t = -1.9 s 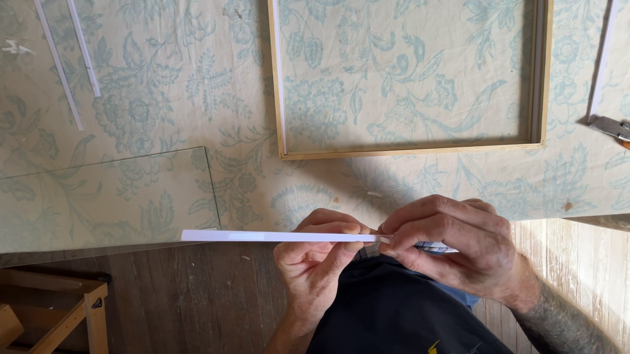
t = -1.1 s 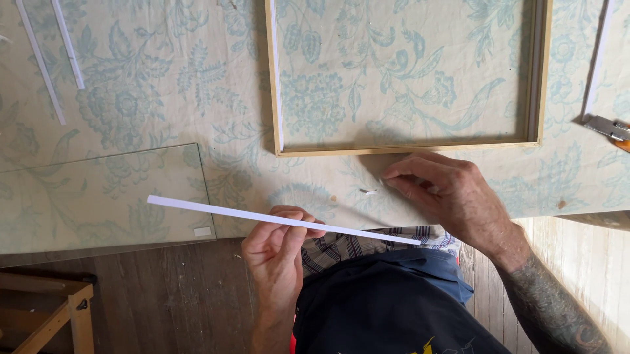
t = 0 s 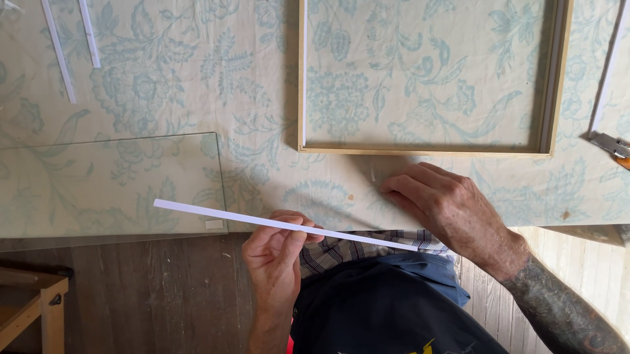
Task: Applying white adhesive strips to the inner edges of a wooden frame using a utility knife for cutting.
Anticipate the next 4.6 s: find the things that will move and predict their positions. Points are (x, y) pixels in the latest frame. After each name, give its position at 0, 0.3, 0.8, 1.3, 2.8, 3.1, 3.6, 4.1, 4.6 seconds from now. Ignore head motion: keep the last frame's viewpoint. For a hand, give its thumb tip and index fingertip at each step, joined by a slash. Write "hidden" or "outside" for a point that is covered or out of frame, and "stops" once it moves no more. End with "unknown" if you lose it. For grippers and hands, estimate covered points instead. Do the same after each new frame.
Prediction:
shorter white adhesive strip: (290, 226) (289, 233) (244, 253) (227, 271) (183, 290) (183, 268) (185, 276) (186, 272) (186, 264)
left hand: (302, 230)/(301, 222) (299, 236)/(298, 227) (249, 255)/(250, 245) (230, 268)/(226, 266) (362, 252)/(356, 240) (364, 249)/(359, 235) (367, 253)/(362, 240) (370, 254)/(365, 239) (370, 249)/(366, 234)
right hand: (390, 197)/(384, 187) (405, 184)/(371, 172) (157, 101)/(189, 113) outside (398, 266)/(389, 251) (400, 266)/(391, 249) (409, 268)/(399, 252) (405, 268)/(398, 254) (401, 264)/(393, 250)

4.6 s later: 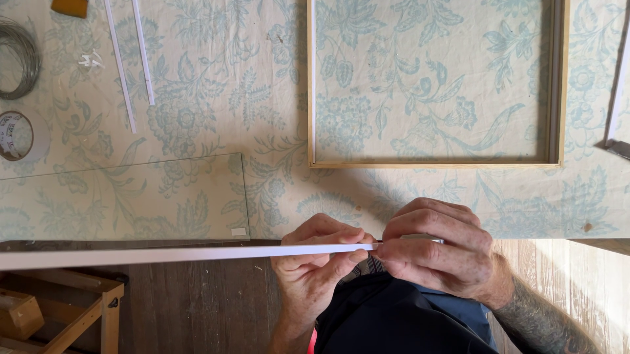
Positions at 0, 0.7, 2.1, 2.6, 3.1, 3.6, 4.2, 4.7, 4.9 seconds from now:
shorter white adhesive strip: (212, 254) (211, 254) (210, 243) (163, 246) (116, 288) (136, 255) (351, 174) (466, 134) (450, 148)
left hand: (363, 250)/(358, 236) (363, 247)/(357, 234) (352, 252)/(327, 258) (282, 247)/(274, 233) (222, 266)/(214, 258) (234, 248)/(230, 238) (444, 242)/(434, 239) (409, 243)/(406, 213) (338, 207)/(314, 169)
right hand: (383, 260)/(379, 249) (380, 256)/(376, 246) (368, 260)/(376, 241) (312, 249)/(308, 234) (84, 53)/(91, 54) (70, 64)/(75, 67) (420, 215)/(392, 208) (554, 150)/(530, 135) (519, 146)/(498, 138)

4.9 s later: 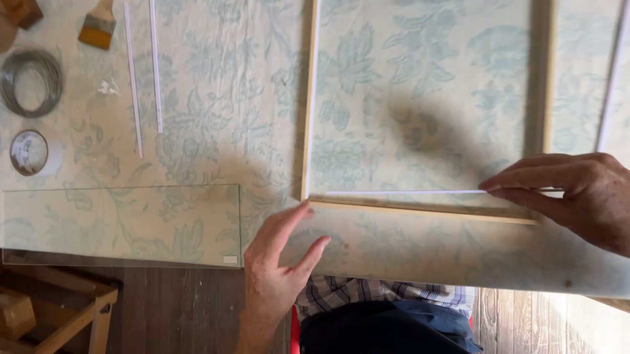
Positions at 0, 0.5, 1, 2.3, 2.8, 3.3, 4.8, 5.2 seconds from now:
shorter white adhesive strip: (438, 192) (409, 187) (410, 187) (424, 196) (426, 197) (419, 200) stops
left hand: (330, 241)/(309, 205) (314, 204)/(308, 169) (316, 202)/(317, 167) (388, 192)/(413, 193) (390, 197)/(416, 196) (379, 200)/(408, 198) (347, 209)/(357, 200) (361, 196)/(365, 192)
right hand: (501, 197)/(482, 187) (457, 193)/(440, 189) (447, 197)/(432, 192) (551, 199)/(532, 184) (548, 222)/(522, 202) (541, 227)/(518, 206) (530, 218)/(527, 199) (526, 215)/(519, 205)

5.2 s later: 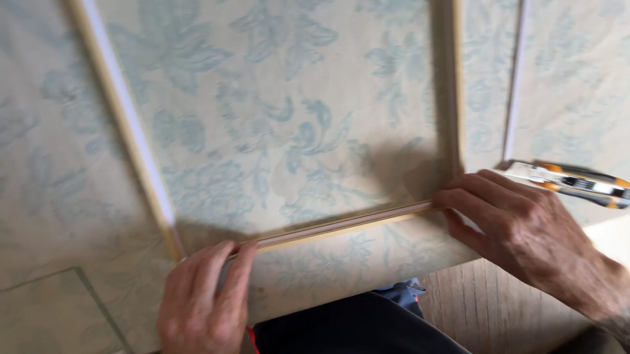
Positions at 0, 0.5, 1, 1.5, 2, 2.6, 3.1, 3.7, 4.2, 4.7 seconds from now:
shorter white adhesive strip: (320, 228) (304, 230) (266, 245) (257, 265) (263, 267) (299, 250) (300, 246) (307, 247) (330, 230) (324, 240)
rectangular wooden frame: (281, 74) (281, 74) (281, 74) (281, 74) (281, 74) (281, 74) (281, 74) (281, 74) (281, 74) (273, 54)
left hand: (244, 259)/(252, 243) (237, 254)/(250, 245) (210, 270)/(221, 251) (165, 265)/(153, 264) (150, 278)/(150, 278) (189, 275)/(177, 266) (200, 263)/(182, 261) (195, 265)/(183, 269) (208, 261)/(182, 271) (203, 264)/(188, 271)
right hand: (446, 210)/(437, 200) (381, 226)/(380, 214) (256, 248)/(256, 244) (221, 260)/(217, 255) (200, 264)/(186, 261) (188, 268)/(173, 255) (313, 239)/(310, 228) (305, 226)/(295, 234) (314, 230)/(263, 211) (438, 211)/(450, 197)

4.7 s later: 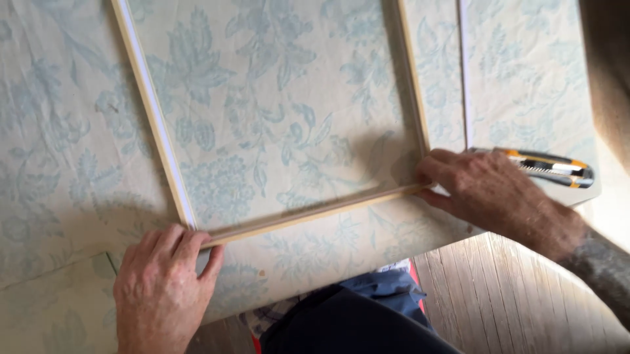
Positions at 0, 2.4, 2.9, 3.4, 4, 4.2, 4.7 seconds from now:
shorter white adhesive strip: (317, 208) outside outside outside outside stops
longer white adhesive strip: (466, 54) (466, 54) (466, 54) (466, 54) outside outside outside
rectangular wooden frame: (271, 64) (280, 74) (267, 94) (258, 83) (277, 75) stops
left hand: (217, 243)/(204, 247) outside outside outside outside outside (453, 305)/(465, 272)
right hand: (419, 192)/(429, 180) (428, 276)/(373, 254) unknown

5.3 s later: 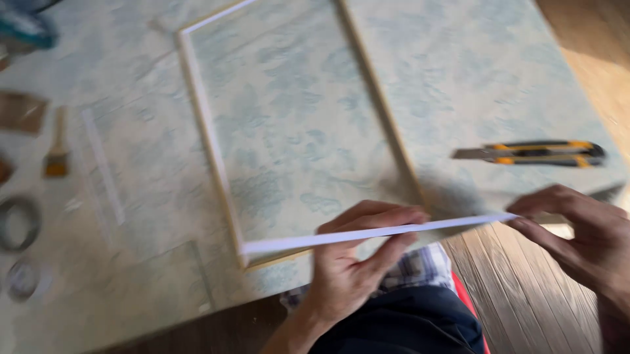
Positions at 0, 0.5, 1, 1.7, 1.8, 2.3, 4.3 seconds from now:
longer white adhesive strip: (389, 231) (399, 213) (489, 224) (391, 231) (368, 229) (380, 210) (382, 209)
orange and black utility knife: (537, 153) (537, 153) (537, 153) (537, 153) (537, 153) (537, 153) (585, 174)
left hand: (417, 236)/(418, 214) (374, 241)/(373, 222) (308, 259)/(309, 252) (292, 246)/(295, 239) (292, 252)/(298, 241) (300, 256)/(310, 247) (396, 212)/(404, 209)
right hand: (513, 224)/(516, 216) (521, 208)/(511, 195) (557, 206)/(540, 190) (499, 224)/(477, 212) (458, 222)/(439, 212) (441, 207)/(432, 194) (581, 200)/(591, 180)

